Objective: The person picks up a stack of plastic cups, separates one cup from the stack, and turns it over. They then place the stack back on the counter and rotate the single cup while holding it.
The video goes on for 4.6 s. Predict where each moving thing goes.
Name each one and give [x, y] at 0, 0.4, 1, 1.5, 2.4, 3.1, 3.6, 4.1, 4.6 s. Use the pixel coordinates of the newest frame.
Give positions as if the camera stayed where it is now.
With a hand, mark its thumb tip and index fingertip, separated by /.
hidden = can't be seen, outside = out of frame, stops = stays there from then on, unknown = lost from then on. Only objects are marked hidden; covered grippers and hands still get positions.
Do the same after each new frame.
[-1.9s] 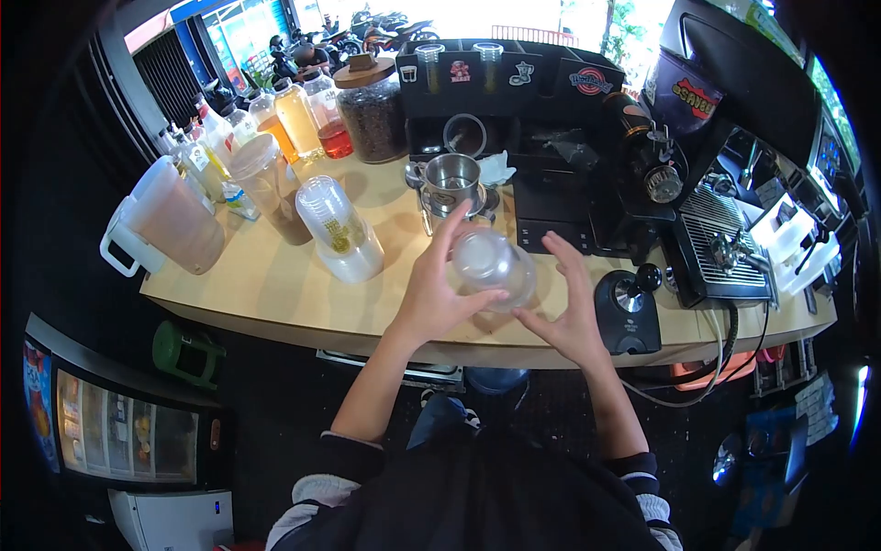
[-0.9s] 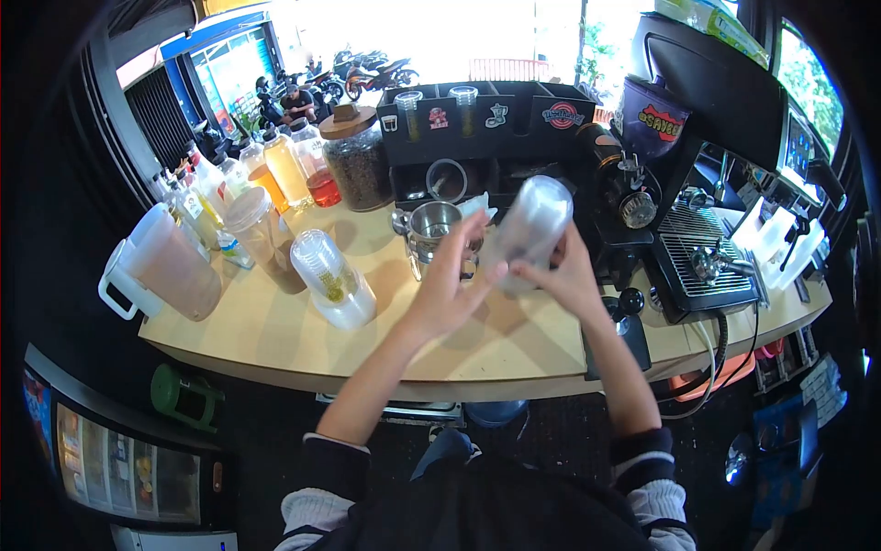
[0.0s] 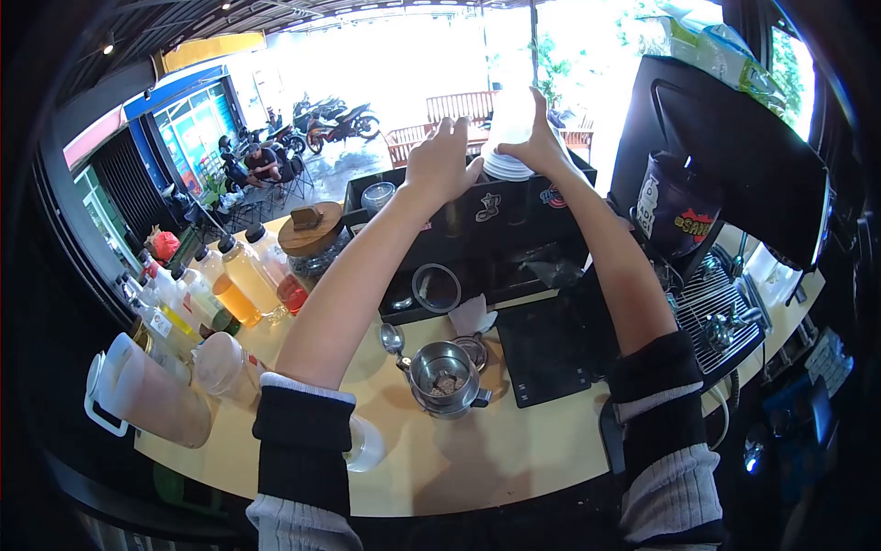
stack of clear plastic cups: [511, 138] [497, 167] [503, 172] stops
stack of clear cups with yellow print: [358, 441] [358, 441] [358, 441] [358, 441] [348, 423] [326, 401] [372, 397] [480, 474] [482, 458]
stack of clear cups with yellow print: hidden hidden hidden hidden hidden [345, 459] [339, 433] stops
left hand: [479, 161]/[460, 121] [481, 166]/[460, 127] [465, 211]/[456, 193] [324, 465]/[269, 449] [366, 483]/[326, 436] [369, 479]/[333, 437] [339, 494]/[268, 445] [444, 498]/[447, 439] [446, 478]/[438, 450]
right hand: [498, 146]/[537, 83] [500, 175]/[508, 144] [476, 200]/[475, 188] [378, 480]/[362, 424] [345, 477]/[352, 421] [332, 468]/[347, 406] [385, 488]/[398, 410] [527, 523]/[527, 498] [552, 483]/[544, 473]

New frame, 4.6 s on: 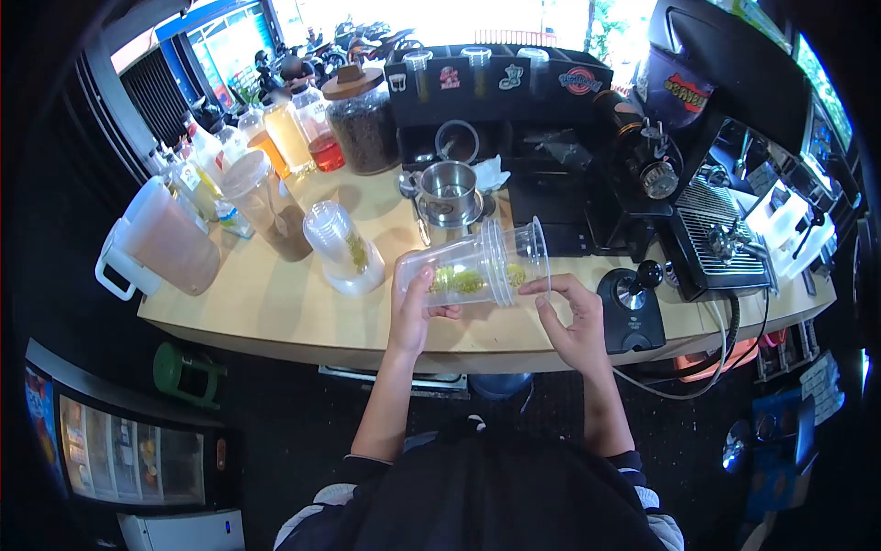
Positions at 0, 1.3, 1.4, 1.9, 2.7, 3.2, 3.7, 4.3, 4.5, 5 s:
stack of clear cups with yellow print: [474, 270] [490, 274] [489, 277] [492, 281] stops
left hand: [435, 275]/[433, 258] [440, 274]/[449, 265] [452, 281]/[452, 269] [454, 287]/[458, 277] [449, 292]/[455, 279] [446, 291]/[458, 284] [449, 290]/[455, 280] [451, 288]/[463, 284] [453, 287]/[464, 283] [461, 294]/[448, 273]
right hand: [541, 301]/[534, 284] [558, 275]/[557, 248] [548, 281]/[546, 259] [552, 285]/[550, 266] [550, 294]/[556, 286] [568, 278]/[562, 264] [548, 282]/[553, 248] [533, 295]/[540, 267] [530, 296]/[537, 267] [536, 290]/[535, 263]

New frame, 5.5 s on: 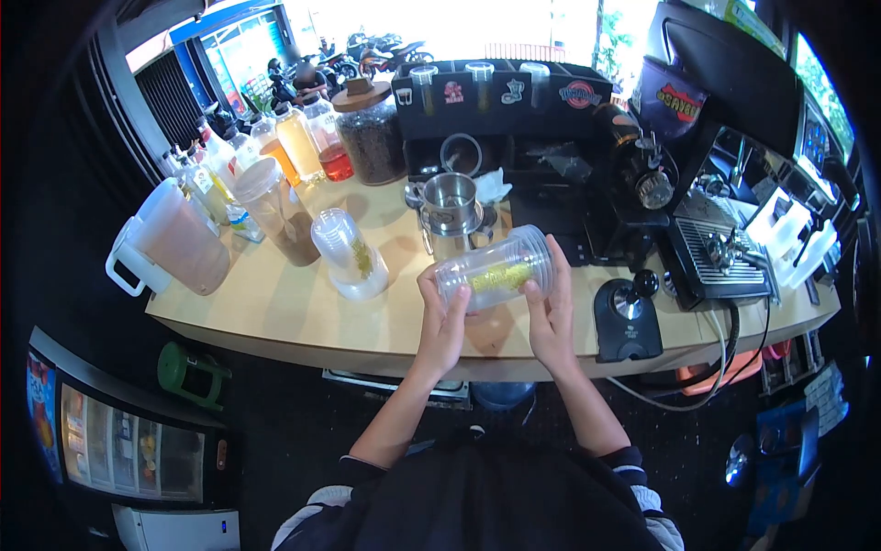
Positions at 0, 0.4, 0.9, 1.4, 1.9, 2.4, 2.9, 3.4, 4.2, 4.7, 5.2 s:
stack of clear cups with yellow print: [494, 270] [452, 190] [396, 25] [416, 63] [422, 75] stops
stack of clear cups with yellow print: [348, 252] [348, 252] [348, 252] [348, 252] [348, 252] [348, 252] [346, 251] [399, 273] [454, 300] stops
stack of clear cups with yellow print: hidden hidden hidden hidden hidden hidden hidden [414, 276] [479, 288] [491, 282] [476, 293]
left hand: [453, 283]/[445, 262] [441, 202]/[397, 162] [396, 26]/[359, 4] [421, 51]/[415, 24] [421, 80]/[418, 56] [382, 88]/[375, 48] [365, 262]/[318, 226] [397, 278]/[399, 264] [492, 324]/[484, 268] [490, 323]/[478, 264] [483, 325]/[476, 269]
right hand: [528, 282]/[551, 238] [507, 231]/[531, 173] [459, 96]/[475, 63] [434, 92]/[442, 67] [437, 105]/[442, 80] [369, 180]/[359, 144] [390, 307]/[382, 282] [437, 305]/[434, 295] [495, 311]/[490, 309] [505, 302]/[500, 302] [481, 311]/[477, 307]

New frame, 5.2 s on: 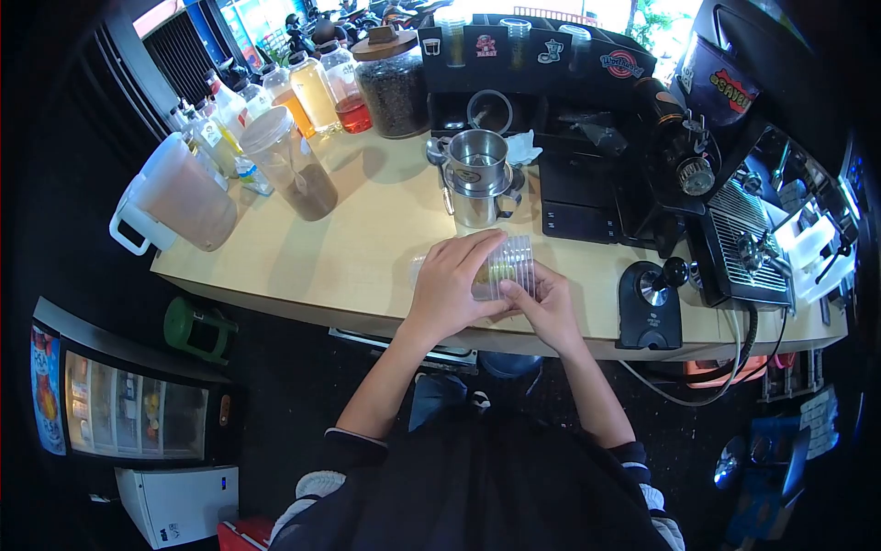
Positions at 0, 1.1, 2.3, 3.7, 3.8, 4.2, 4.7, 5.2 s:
stack of clear cups with yellow print: [471, 267] [493, 267] [499, 267] [464, 256] [460, 252] [457, 234] [449, 237] [443, 239]
stack of clear cups with yellow print: [509, 267] [347, 243] stops
left hand: [505, 297]/[503, 236] [483, 282]/[459, 230] [477, 304]/[450, 246] [446, 282]/[423, 235] [441, 278]/[419, 228] [436, 256]/[421, 207] [433, 257]/[421, 211] [427, 251]/[417, 212]
right hand: [504, 283]/[500, 277] [541, 263]/[517, 259] [559, 265]/[539, 254] [506, 256]/[491, 248] [496, 249]/[484, 244] [492, 221]/[480, 224] [489, 218]/[467, 223] [482, 229]/[463, 228]

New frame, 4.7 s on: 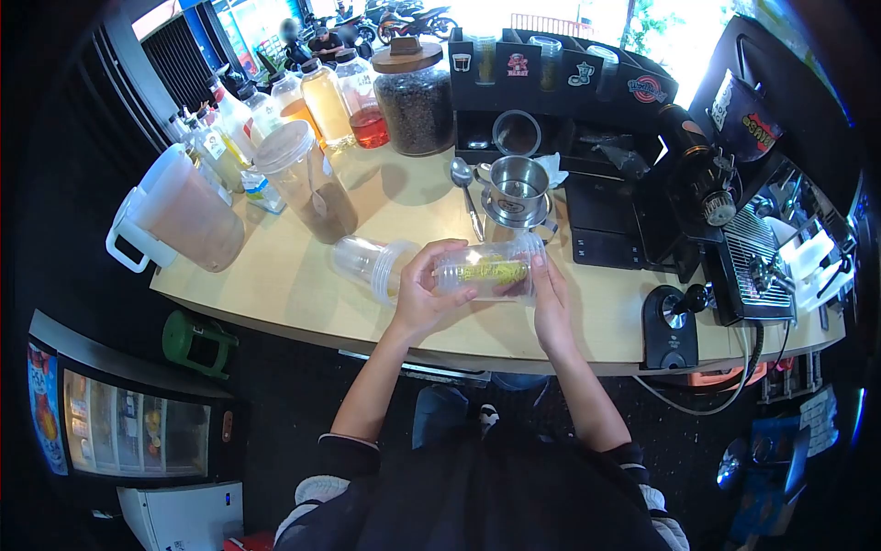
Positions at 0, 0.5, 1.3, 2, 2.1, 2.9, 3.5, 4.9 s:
stack of clear cups with yellow print: [490, 270] [483, 272] [474, 273] [431, 254] [431, 251] [476, 48] [556, 5] [542, 48]
stack of clear cups with yellow print: [372, 264] [372, 264] [372, 264] [364, 272] [371, 256] [428, 207] [428, 207] [335, 283]
left hand: [476, 292]/[462, 244] [470, 286]/[458, 243] [478, 304]/[448, 244] [374, 291]/[355, 244] [387, 277]/[366, 230] [468, 49]/[430, 25] [568, 11]/outside [314, 165]/[319, 151]
right hand: [537, 255]/[511, 258] [532, 267]/[509, 263] [516, 266]/[519, 260] [480, 247]/[479, 238] [482, 245]/[483, 234] [507, 91]/[514, 72] [586, 68]/[599, 54] [323, 307]/[326, 243]

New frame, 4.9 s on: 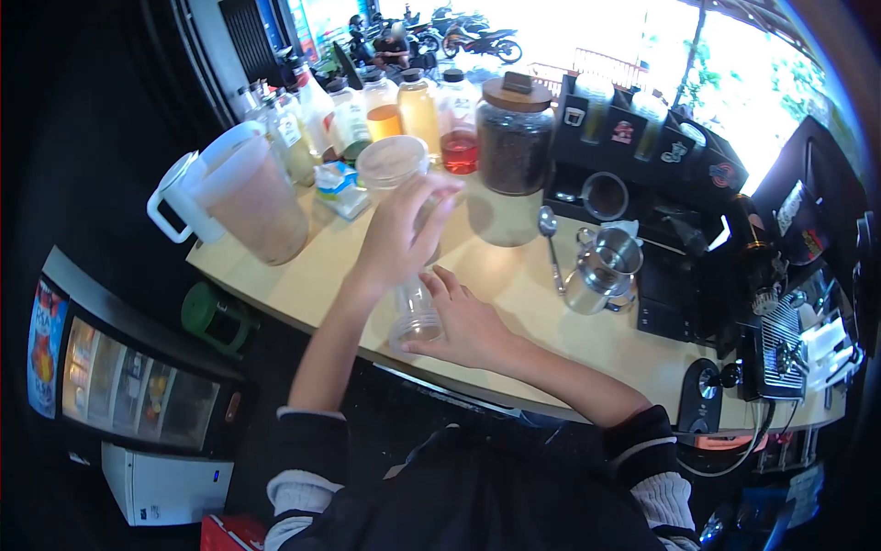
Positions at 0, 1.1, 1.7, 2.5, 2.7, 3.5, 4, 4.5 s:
stack of clear cups with yellow print: [416, 311] [521, 296] [553, 323] [556, 326] [553, 324] [553, 328] [561, 332] [561, 323]
left hand: [448, 201]/[455, 187] [518, 347]/[508, 274] [548, 343]/[537, 294] [551, 348]/[534, 298] [551, 348]/[534, 298] [553, 358]/[532, 303] [560, 366]/[538, 310] [562, 357]/[536, 304]
right hand: [415, 341]/[426, 275] [586, 298]/[578, 280] [626, 350]/[634, 330] [619, 347]/[599, 321] [622, 349]/[597, 324] [626, 337]/[592, 338] [639, 340]/[608, 337] [637, 336]/[607, 324]

